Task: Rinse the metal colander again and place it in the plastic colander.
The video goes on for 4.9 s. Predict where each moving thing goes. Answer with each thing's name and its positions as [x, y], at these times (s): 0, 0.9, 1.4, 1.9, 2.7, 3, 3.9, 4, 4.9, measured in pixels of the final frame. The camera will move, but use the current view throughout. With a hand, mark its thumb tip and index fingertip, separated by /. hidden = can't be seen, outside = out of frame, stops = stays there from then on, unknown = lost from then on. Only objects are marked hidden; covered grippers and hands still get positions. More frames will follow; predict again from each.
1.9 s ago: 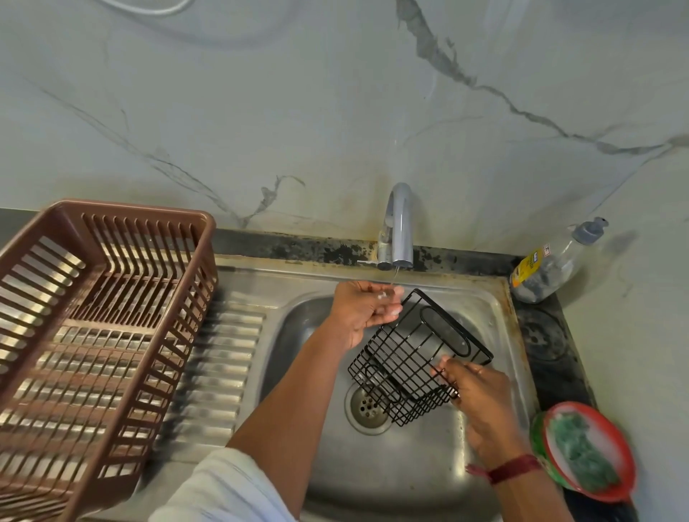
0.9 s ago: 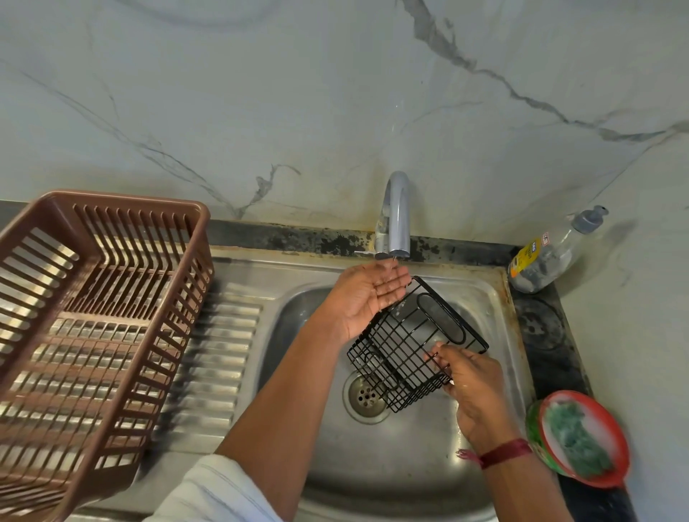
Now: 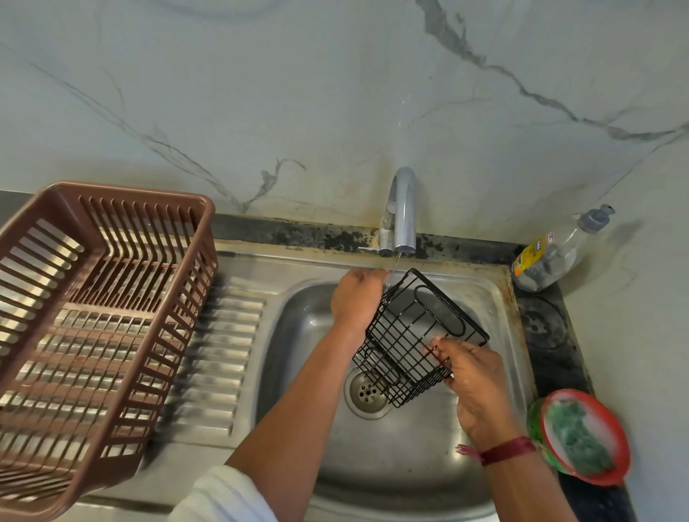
black wire basket (metal colander): [417, 338] [381, 342] [390, 344] [387, 346] [388, 344] [402, 347] [398, 333] [395, 333] [382, 335]
left hand: [384, 267]/[381, 278] [378, 312]/[327, 304] [350, 318]/[326, 315] [336, 309]/[334, 316] [329, 336]/[324, 334] [348, 336]/[342, 333] [348, 336]/[347, 330] [345, 336]/[342, 331] [330, 337]/[324, 334]
right hand: [430, 336]/[430, 341] [359, 381]/[343, 374] [430, 327]/[436, 318] [451, 326]/[444, 321] [411, 301]/[409, 310] [371, 289]/[364, 299] [373, 283]/[364, 287] [371, 286]/[363, 289] [390, 289]/[383, 293]

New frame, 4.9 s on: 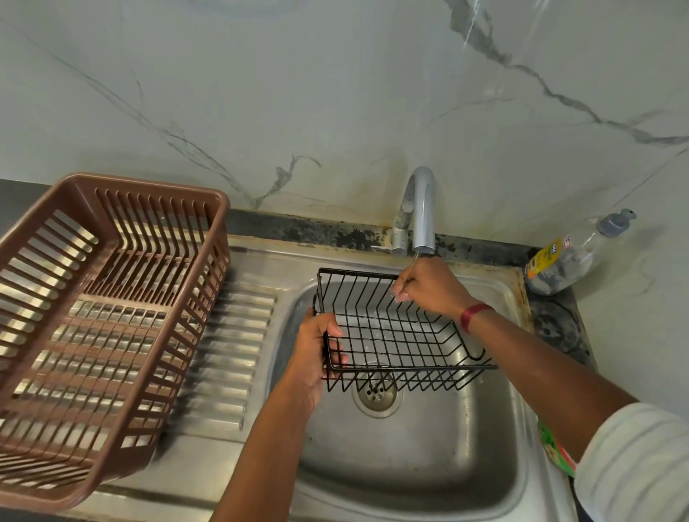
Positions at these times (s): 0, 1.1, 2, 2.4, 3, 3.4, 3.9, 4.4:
black wire basket (metal colander): [395, 335] [370, 323] [365, 320] [376, 348] [382, 355] [397, 357] [418, 360] [420, 367]
left hand: [345, 336]/[337, 332] [308, 334]/[301, 331] [316, 344]/[291, 294] [302, 302]/[319, 320] [343, 304]/[350, 314] [368, 336]/[367, 341] [385, 347]/[382, 346] [386, 356]/[383, 353]
right hand: [402, 289]/[395, 292] [399, 263]/[409, 290] [419, 280]/[424, 271] [421, 294]/[420, 297] [397, 266]/[394, 270] [380, 262]/[380, 255] [390, 275]/[392, 283] [388, 281]/[383, 279]

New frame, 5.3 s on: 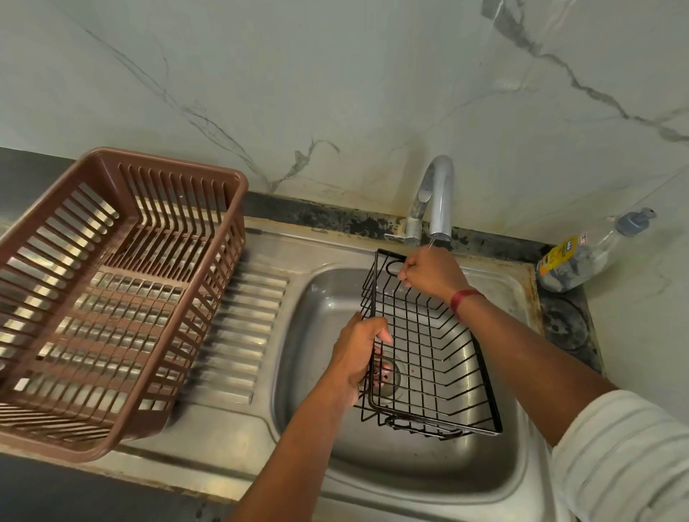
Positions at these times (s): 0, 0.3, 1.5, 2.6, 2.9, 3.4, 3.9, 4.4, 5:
black wire basket (metal colander): [424, 349] [418, 345] [419, 353] [440, 331] [443, 332] [456, 330] [448, 326] [417, 319] [394, 313]
left hand: [389, 341]/[383, 338] [385, 340]/[370, 330] [347, 285]/[344, 299] [382, 323]/[378, 327] [388, 323]/[388, 324] [412, 318]/[406, 317] [401, 318]/[395, 319] [364, 319]/[361, 314] [335, 317]/[337, 306]
right hand: [405, 272]/[402, 278] [403, 270]/[406, 280] [399, 272]/[393, 284] [384, 282]/[380, 292] [392, 280]/[385, 289] [402, 270]/[398, 279] [411, 272]/[401, 279] [406, 272]/[395, 280] [414, 274]/[411, 281]

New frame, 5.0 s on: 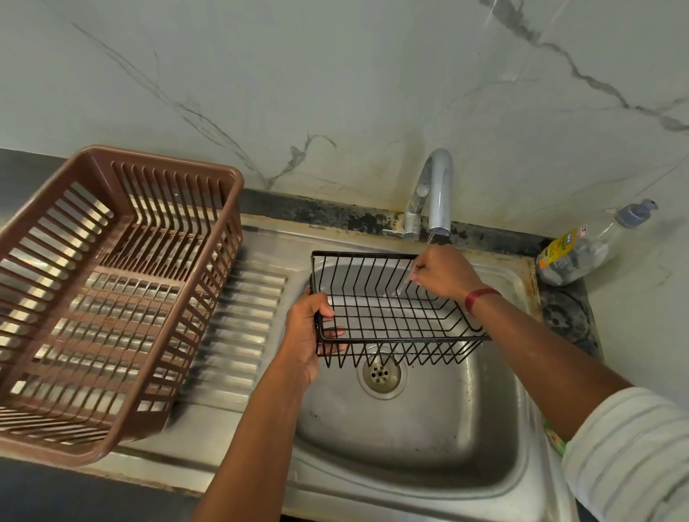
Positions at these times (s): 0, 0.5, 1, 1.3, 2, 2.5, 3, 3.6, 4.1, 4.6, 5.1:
black wire basket (metal colander): [393, 309] [392, 314] [378, 311] [377, 311] [382, 313] [399, 345] [408, 345] [414, 338] [424, 350] [425, 350] [413, 335]
left hand: [333, 315]/[336, 303] [332, 321]/[337, 300] [312, 319]/[321, 303] [311, 323]/[320, 297] [333, 304]/[324, 289] [346, 295]/[356, 333] [392, 288]/[379, 297] [377, 317]/[373, 317] [389, 334]/[387, 330] [388, 340]/[389, 346] [374, 331]/[376, 331]
right hand: [413, 270]/[410, 276] [404, 277]/[401, 286] [403, 250]/[407, 278] [408, 253]/[414, 278] [434, 276]/[426, 261] [410, 256]/[402, 249] [410, 256]/[402, 238] [404, 261]/[394, 262] [401, 266]/[404, 279] [398, 265]/[396, 273] [399, 264]/[397, 272]

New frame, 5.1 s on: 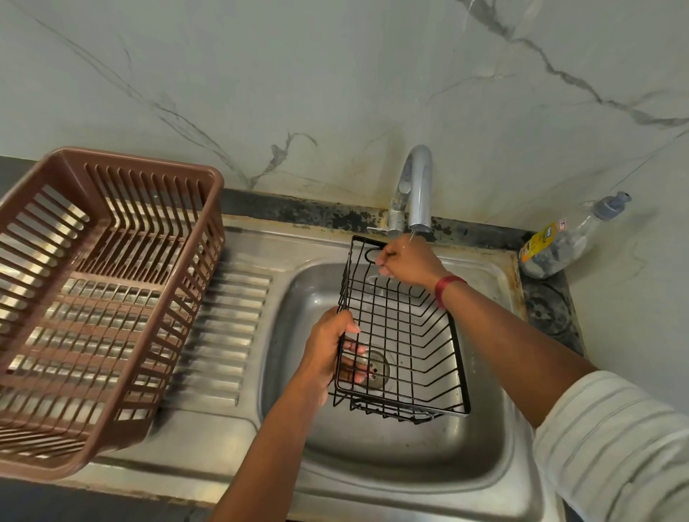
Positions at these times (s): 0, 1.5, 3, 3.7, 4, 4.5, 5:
black wire basket (metal colander): [398, 332] [388, 315] [412, 327] [401, 320] [393, 321] [387, 310] [379, 309]
left hand: [358, 329]/[361, 329] [380, 339]/[337, 295] [370, 312]/[365, 315] [355, 311]/[353, 314] [345, 316]/[344, 320] [338, 317]/[339, 315] [332, 334]/[336, 318]
right hand: [384, 261]/[382, 269] [412, 248]/[405, 257] [370, 273]/[362, 276] [382, 272]/[374, 275] [386, 279]/[378, 281] [387, 275]/[381, 281] [403, 272]/[413, 287]

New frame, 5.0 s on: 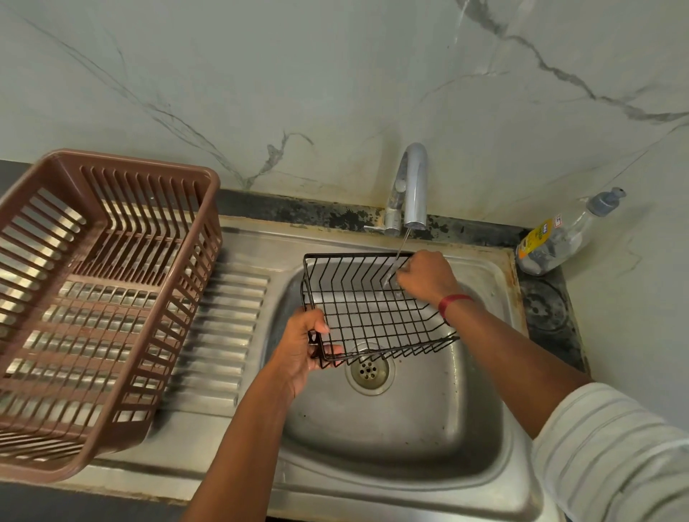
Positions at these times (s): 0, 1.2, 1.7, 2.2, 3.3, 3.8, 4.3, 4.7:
black wire basket (metal colander): [377, 308] [384, 290] [378, 296] [404, 301] [429, 277] [437, 274] [438, 292] [427, 302]
left hand: [330, 333]/[334, 318] [343, 365]/[337, 312] [338, 372]/[332, 323] [342, 363]/[345, 314] [354, 299]/[371, 283] [362, 291]/[377, 262] [363, 306]/[381, 274] [354, 315]/[365, 283]

